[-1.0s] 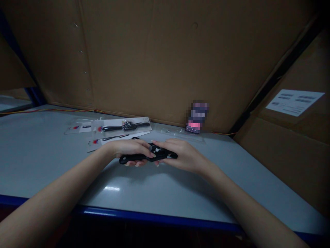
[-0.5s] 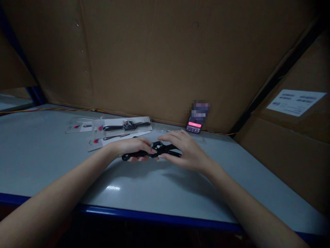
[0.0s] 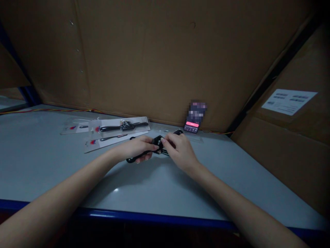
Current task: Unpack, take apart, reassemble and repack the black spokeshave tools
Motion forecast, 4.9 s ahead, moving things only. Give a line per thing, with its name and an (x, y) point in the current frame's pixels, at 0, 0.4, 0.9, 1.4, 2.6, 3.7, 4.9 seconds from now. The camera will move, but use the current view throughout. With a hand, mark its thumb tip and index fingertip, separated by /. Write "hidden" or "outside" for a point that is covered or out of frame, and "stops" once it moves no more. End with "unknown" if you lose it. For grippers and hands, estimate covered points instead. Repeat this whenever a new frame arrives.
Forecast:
black spokeshave: (157, 144) (156, 140) (155, 137) (155, 136) (154, 135) (159, 134) (144, 122)
left hand: (159, 148)/(153, 152) (157, 144)/(155, 147) (157, 142)/(154, 145) (157, 141)/(155, 145) (157, 141)/(155, 144) (155, 142)/(160, 132) (146, 123)/(148, 130)
right hand: (163, 140)/(165, 147) (160, 144)/(158, 146) (164, 142)/(158, 136) (162, 144)/(154, 138) (161, 141)/(157, 140) (161, 138)/(161, 140) (183, 137)/(184, 129)

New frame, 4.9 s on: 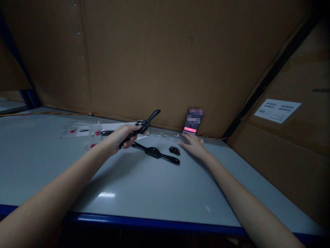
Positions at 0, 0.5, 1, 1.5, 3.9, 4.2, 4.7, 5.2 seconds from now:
black spokeshave: (141, 127) (141, 132) (144, 140) (153, 148) (168, 138) (167, 139) stops
clear plastic blister cover: (176, 137) (178, 138) (185, 121) (153, 151) (168, 138) (168, 139) (169, 139) (166, 140)
yellow and white backing card: (97, 145) (97, 145) (97, 145) (97, 145) (97, 145) (97, 145) (97, 145) (116, 142)
left hand: (143, 127)/(145, 134) (144, 133)/(138, 140) (145, 127)/(142, 145) (148, 150)/(146, 157) (86, 127)/(87, 124) (77, 134)/(73, 130) unknown
right hand: (180, 142)/(181, 134) (177, 142)/(180, 135) (188, 129)/(191, 120) (159, 161)/(154, 142) (172, 138)/(171, 136) stops

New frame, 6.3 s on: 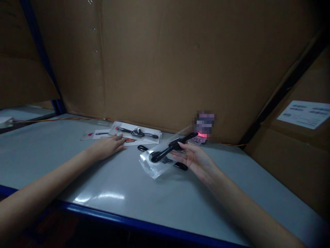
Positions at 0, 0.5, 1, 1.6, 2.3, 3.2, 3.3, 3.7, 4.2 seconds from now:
black spokeshave: (175, 145) (176, 146) (177, 145) (184, 140) (190, 136) (184, 138) (183, 137) (187, 136) (188, 136)
clear plastic blister cover: (173, 147) (174, 148) (174, 147) (185, 141) (193, 136) stops
yellow and white backing card: (126, 143) (126, 142) (115, 127) (129, 141) (106, 154) (134, 149) (126, 146) (102, 148) (103, 150)
left hand: (126, 146)/(127, 139) (116, 141)/(122, 142) (107, 123)/(107, 120) (110, 137)/(113, 132) (109, 142)/(105, 143) (127, 140)/(126, 141) (121, 138)/(120, 137) (101, 138)/(98, 138) (100, 141)/(98, 139)
right hand: (178, 145)/(179, 143) (179, 144)/(180, 142) (180, 145)/(180, 142) (186, 140)/(191, 140) (191, 138)/(194, 133) (180, 141)/(181, 135) (184, 140)/(184, 134) (190, 138)/(193, 133) (191, 139)/(194, 135)

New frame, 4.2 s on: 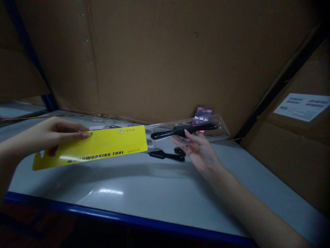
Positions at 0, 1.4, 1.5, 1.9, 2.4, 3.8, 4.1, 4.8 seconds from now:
clear plastic blister cover: (186, 131) (183, 132) (183, 133) (183, 132) (203, 132) hidden hidden hidden
yellow and white backing card: (94, 147) (116, 147) (119, 147) (127, 146) (150, 148) (184, 134) (188, 132) (182, 133)
left hand: (90, 137)/(89, 136) (108, 139)/(108, 140) (112, 139)/(112, 139) (116, 138)/(117, 138) (135, 143)/(137, 142) (128, 135)/(124, 136) (141, 149)/(143, 145) (147, 153)/(149, 124)
right hand: (186, 133)/(189, 129) (181, 136)/(182, 129) (180, 137)/(181, 130) (179, 136)/(180, 128) (166, 145)/(169, 135) (189, 135)/(192, 131) (192, 133)/(195, 130) (187, 133)/(190, 131)

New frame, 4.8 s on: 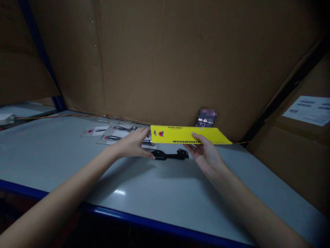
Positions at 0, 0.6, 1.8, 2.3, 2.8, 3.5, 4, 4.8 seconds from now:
black spokeshave: hidden (167, 127) (135, 131) stops
black spokeshave: (159, 155) (159, 155) (159, 155) (159, 155) (158, 157) (160, 166) (162, 168) (162, 163)
clear plastic blister cover: hidden (167, 128) (134, 131) stops
yellow and white backing card: (188, 135) (168, 122) (130, 132) stops
black cap iron with blade: (183, 153) hidden hidden (182, 151) (181, 153) (174, 147) (164, 159) (167, 156)
left hand: (153, 154)/(155, 126) (145, 131)/(149, 126) unknown
right hand: (192, 135)/(195, 133) (186, 133)/(177, 132) (183, 138)/(177, 135) (183, 152)/(182, 148) (182, 158)/(185, 152) (178, 147)/(176, 143) (164, 160)/(162, 158) (169, 156)/(168, 153)

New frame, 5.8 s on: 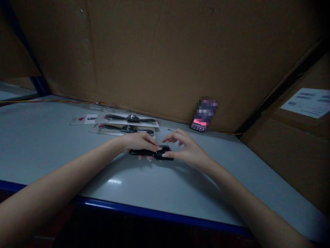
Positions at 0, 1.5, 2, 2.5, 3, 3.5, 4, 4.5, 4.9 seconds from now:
black spokeshave: (161, 154) (160, 148) (157, 141) (160, 142) (157, 131) (158, 130) (161, 132) (160, 133) (162, 136)
black cap iron with blade: (163, 150) (160, 145) (159, 139) (161, 139) (161, 136) (162, 133) (162, 130) (161, 131) (163, 135)
small silver screw: (170, 130) (170, 128) (163, 137) (164, 137) (162, 132) (163, 131) (163, 132) (161, 132) hidden
left hand: (163, 152)/(160, 156) (158, 149)/(156, 149) (160, 143)/(158, 144) (161, 143)/(159, 145) (158, 134)/(161, 136) (156, 134)/(161, 135) (163, 134)/(164, 136) (161, 136)/(163, 137) (163, 139)/(162, 143)
right hand: (165, 155)/(164, 144) (170, 129)/(170, 128) (164, 137)/(166, 146) (165, 136)/(170, 146) (164, 134)/(160, 137) (164, 131)/(159, 136) (167, 133)/(163, 132) (165, 136)/(161, 133) (167, 132)/(169, 139)

